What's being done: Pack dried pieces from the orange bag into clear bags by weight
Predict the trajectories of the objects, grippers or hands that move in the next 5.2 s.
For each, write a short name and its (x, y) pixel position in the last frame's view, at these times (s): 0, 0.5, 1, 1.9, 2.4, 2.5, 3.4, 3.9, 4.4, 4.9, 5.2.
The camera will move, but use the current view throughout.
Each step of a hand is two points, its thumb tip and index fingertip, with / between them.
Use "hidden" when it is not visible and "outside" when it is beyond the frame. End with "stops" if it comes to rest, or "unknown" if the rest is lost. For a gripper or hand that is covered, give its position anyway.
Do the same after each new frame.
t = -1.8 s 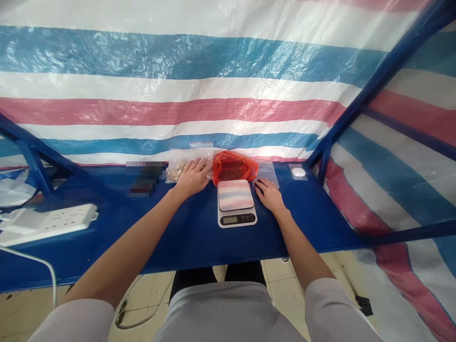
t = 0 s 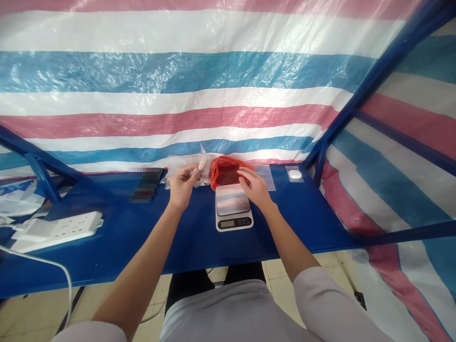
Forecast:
small clear zip bag: (199, 166) (212, 180) (214, 182) (217, 191) stops
left hand: (201, 170)/(198, 165) (205, 183)/(204, 175) (203, 185)/(202, 180) (220, 172)/(219, 180) (220, 174)/(219, 179) (220, 174)/(219, 180) (222, 179)/(221, 182) (224, 179)/(221, 185) stops
right hand: (242, 177)/(235, 171) (225, 172)/(226, 166) (225, 178)/(227, 175) (221, 180)/(218, 181) (220, 180)/(219, 180) (219, 182)/(218, 182) (226, 179)/(224, 183) (224, 181)/(224, 186) (222, 183)/(221, 185) (223, 182)/(225, 189) (224, 182)/(225, 189)

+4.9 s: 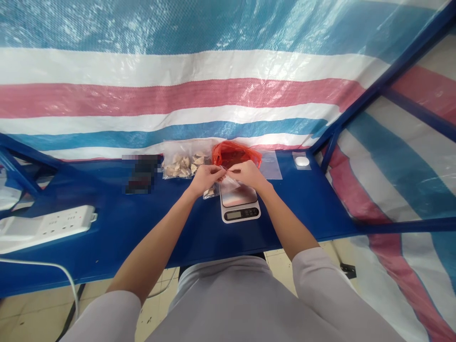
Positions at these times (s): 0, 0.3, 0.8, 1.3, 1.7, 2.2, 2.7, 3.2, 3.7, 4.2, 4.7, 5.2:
small clear zip bag: (219, 183) (219, 183) (220, 182) (218, 181) (218, 181) (218, 180) (218, 179) (222, 169) (226, 160) (229, 152) stops
left hand: (229, 171)/(226, 176) (228, 172)/(225, 176) (221, 172)/(218, 176) (222, 168)/(220, 175) (221, 173)/(218, 177) (214, 172)/(206, 175) (215, 173)/(209, 171) (220, 181)/(221, 170) unknown
right hand: (228, 172)/(229, 179) (229, 172)/(230, 180) (231, 168)/(232, 176) (226, 170)/(225, 175) (228, 172)/(230, 179) (231, 170)/(230, 174) (229, 168)/(230, 173) (228, 157)/(227, 161) (244, 147)/(241, 146) (241, 148)/(238, 153) (247, 142)/(244, 143) (242, 151)/(238, 153)

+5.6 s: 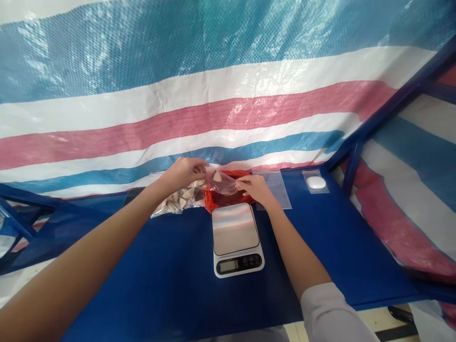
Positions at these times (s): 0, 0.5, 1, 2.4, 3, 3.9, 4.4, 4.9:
small clear zip bag: (222, 181) (221, 181) (219, 180) (220, 180) (214, 178) (213, 190) (220, 202) (217, 205)
left hand: (210, 175)/(209, 170) (212, 169)/(212, 171) (203, 173)/(204, 178) (207, 168)/(206, 173) (204, 168)/(203, 173) (194, 184)/(198, 187) (201, 210)/(202, 202) (200, 214)/(202, 211)
right hand: (237, 182)/(233, 185) (237, 183)/(234, 188) (238, 182)/(235, 186) (228, 183)/(229, 182) (230, 184)/(229, 185) (232, 191)/(234, 186) (240, 194)/(240, 190) (235, 204)/(236, 195)

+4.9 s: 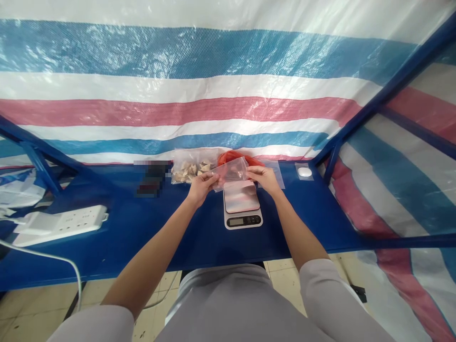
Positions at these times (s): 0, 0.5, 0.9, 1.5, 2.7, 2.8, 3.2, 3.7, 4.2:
small clear zip bag: (231, 174) (226, 179) (225, 182) (249, 182) (273, 173) stops
left hand: (221, 176)/(218, 178) (219, 180)/(217, 176) (230, 176)/(227, 178) (248, 177)/(245, 176) (274, 196)/(271, 192) (274, 196)/(271, 192) (274, 195)/(271, 187) stops
right hand: (245, 173)/(244, 170) (244, 175)/(242, 174) (243, 173)/(241, 171) (262, 167)/(261, 167) (275, 159)/(273, 159) unknown

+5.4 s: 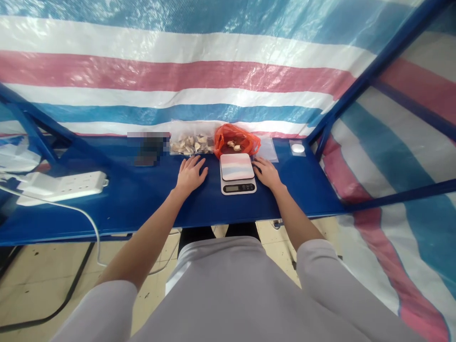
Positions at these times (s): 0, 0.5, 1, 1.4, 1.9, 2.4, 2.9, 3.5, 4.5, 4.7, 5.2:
clear zip bag of dried pieces: (180, 141) (180, 141) (180, 141) (180, 141) (180, 141) (178, 139) (180, 139) (181, 134) (217, 158) stops
left hand: (206, 168)/(206, 159) (207, 171)/(204, 160) (207, 170)/(203, 160) (205, 160)/(204, 153) (193, 148)/(194, 137) (187, 147)/(194, 139) (187, 142)/(192, 139) (187, 138)/(188, 132) (210, 155)/(208, 153) (205, 155)/(202, 153) (222, 157)/(221, 154)
right hand: (254, 167)/(250, 163) (254, 168)/(250, 162) (254, 167)/(250, 162) (258, 162)/(254, 158) (257, 163)/(253, 159) (257, 163)/(253, 158) (257, 163)/(253, 158) (258, 156)/(252, 152) (230, 148)/(231, 147) (229, 148)/(230, 148) (225, 148)/(225, 147)

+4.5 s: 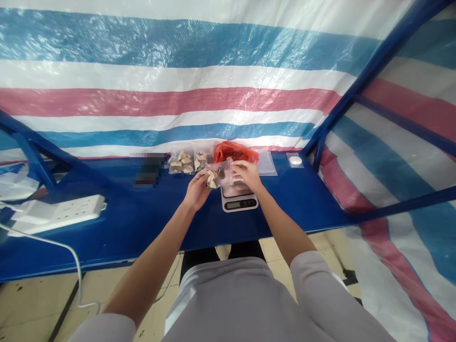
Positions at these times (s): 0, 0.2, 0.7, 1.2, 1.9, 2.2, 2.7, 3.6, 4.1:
left hand: (211, 174)/(209, 171) (206, 173)/(203, 171) (223, 175)/(222, 172) (226, 166)/(223, 172) (226, 167)/(222, 172) (225, 168)/(221, 173) (220, 170)/(216, 173) (211, 172)/(209, 171) (216, 175)/(216, 157)
right hand: (230, 166)/(231, 164) (229, 165)/(230, 165) (226, 165)/(225, 164) (224, 166)/(222, 163) (224, 171)/(222, 173) (225, 171)/(223, 174) (229, 168)/(227, 170) (230, 167)/(228, 171) (229, 164)/(227, 167)

